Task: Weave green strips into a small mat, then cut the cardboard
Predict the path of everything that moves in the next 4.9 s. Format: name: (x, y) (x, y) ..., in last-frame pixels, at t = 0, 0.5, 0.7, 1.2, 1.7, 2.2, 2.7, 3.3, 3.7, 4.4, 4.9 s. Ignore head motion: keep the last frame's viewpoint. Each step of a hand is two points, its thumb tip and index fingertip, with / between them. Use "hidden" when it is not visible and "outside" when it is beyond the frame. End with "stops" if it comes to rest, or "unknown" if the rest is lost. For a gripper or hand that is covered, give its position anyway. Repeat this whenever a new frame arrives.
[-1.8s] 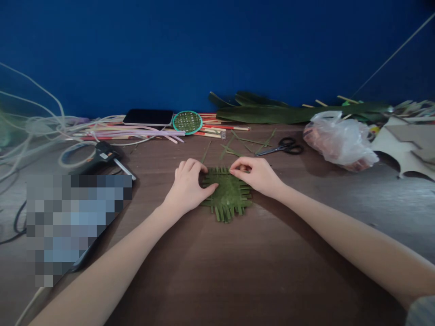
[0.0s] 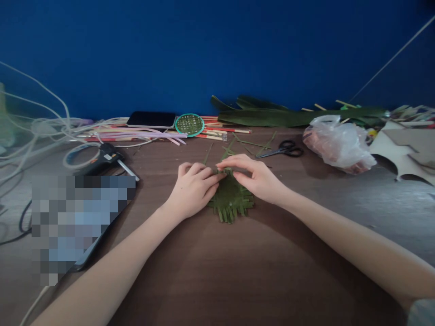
left hand: (217, 184)/(224, 178) (208, 179)/(216, 177) (206, 179)/(215, 176) (204, 179)/(213, 175) (203, 178)/(213, 176) (203, 179)/(213, 176) (203, 179)/(212, 177) (202, 179)/(217, 159) (203, 179)/(213, 149) (207, 179)/(216, 179) (206, 178)/(216, 175)
right hand: (237, 174)/(216, 170) (232, 171)/(219, 166) (219, 176)/(217, 169) (220, 179)/(220, 170) (222, 178)/(219, 172) (228, 175)/(218, 175) (223, 175)/(216, 177) (223, 176)/(217, 177) (220, 176)/(217, 177) (226, 172)/(221, 171) (226, 174)/(222, 178)

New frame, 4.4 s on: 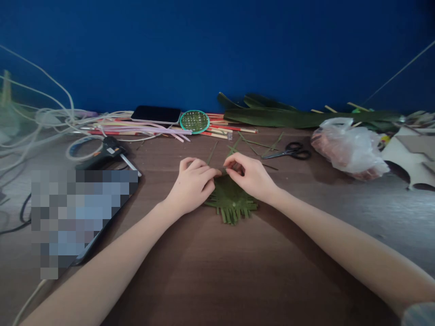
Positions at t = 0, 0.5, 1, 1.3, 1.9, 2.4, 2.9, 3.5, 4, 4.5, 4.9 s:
left hand: (210, 178)/(219, 178) (210, 176)/(220, 175) (214, 181)/(216, 178) (216, 183)/(215, 177) (216, 183)/(217, 178) (219, 183)/(221, 180) (216, 184)/(220, 174) (215, 182)/(222, 178) (216, 186)/(228, 179) stops
right hand: (230, 171)/(226, 170) (230, 173)/(226, 177) (230, 174)/(227, 175) (231, 176)/(232, 175) (233, 179)/(230, 184) (240, 173)/(230, 178) (242, 171)/(231, 176) (240, 167)/(229, 167) (237, 173)/(224, 162) (239, 171)/(222, 159) (230, 175)/(226, 171)

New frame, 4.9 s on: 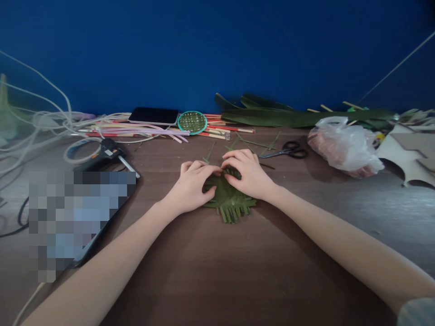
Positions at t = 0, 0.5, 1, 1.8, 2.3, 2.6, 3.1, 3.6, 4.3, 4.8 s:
left hand: (212, 187)/(220, 174) (210, 184)/(217, 176) (209, 183)/(216, 176) (208, 183)/(216, 176) (208, 183)/(215, 177) (208, 183)/(216, 177) (208, 183)/(216, 176) (208, 183)/(216, 177) (209, 182)/(218, 158) (209, 183)/(218, 167)

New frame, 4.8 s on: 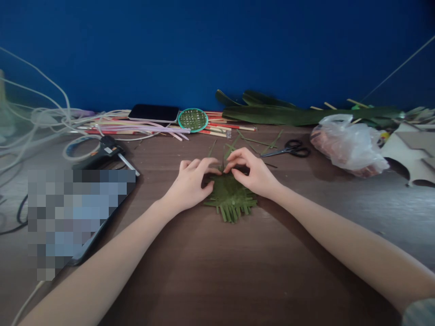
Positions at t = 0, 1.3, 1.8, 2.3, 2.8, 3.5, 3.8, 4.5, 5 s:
left hand: (210, 181)/(219, 165) (209, 181)/(220, 175) (209, 181)/(219, 176) (210, 182)/(220, 173) (216, 180)/(223, 178) (217, 187)/(223, 182) (216, 186)/(226, 181) (219, 189)/(231, 176) (214, 185)/(226, 175)
right hand: (235, 172)/(229, 163) (228, 169)/(225, 165) (234, 171)/(228, 175) (235, 172)/(229, 176) (235, 171)/(228, 176) (237, 170)/(233, 173) (235, 170)/(231, 173) (228, 169)/(225, 170) (232, 168)/(227, 170)

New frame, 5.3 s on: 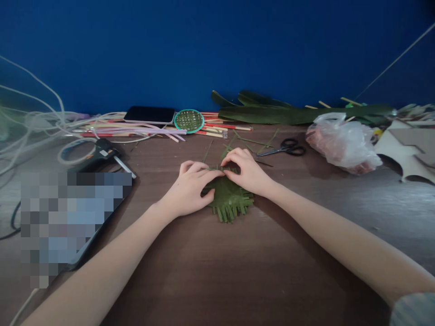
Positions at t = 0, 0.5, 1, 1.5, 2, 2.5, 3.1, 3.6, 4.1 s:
right hand: (227, 171)/(224, 169) (228, 172)/(226, 169) (228, 172)/(227, 168) (228, 172)/(226, 170) (228, 172)/(225, 169) (230, 170)/(228, 169) (238, 168)/(229, 173) stops

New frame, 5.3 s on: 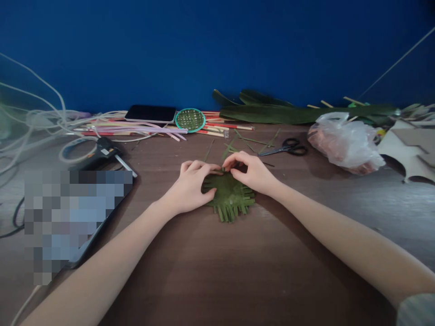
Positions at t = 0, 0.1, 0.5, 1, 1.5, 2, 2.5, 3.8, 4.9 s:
left hand: (212, 188)/(220, 172) (212, 189)/(219, 172) (212, 188)/(224, 172) (213, 188)/(225, 179) (213, 188)/(226, 179) stops
right hand: (236, 172)/(225, 169) (237, 172)/(226, 169) (235, 171)/(222, 167) (229, 172)/(215, 172) (228, 167)/(225, 167) (232, 171)/(229, 169) (229, 168)/(230, 169) (235, 173)/(229, 171) (231, 173)/(232, 174)

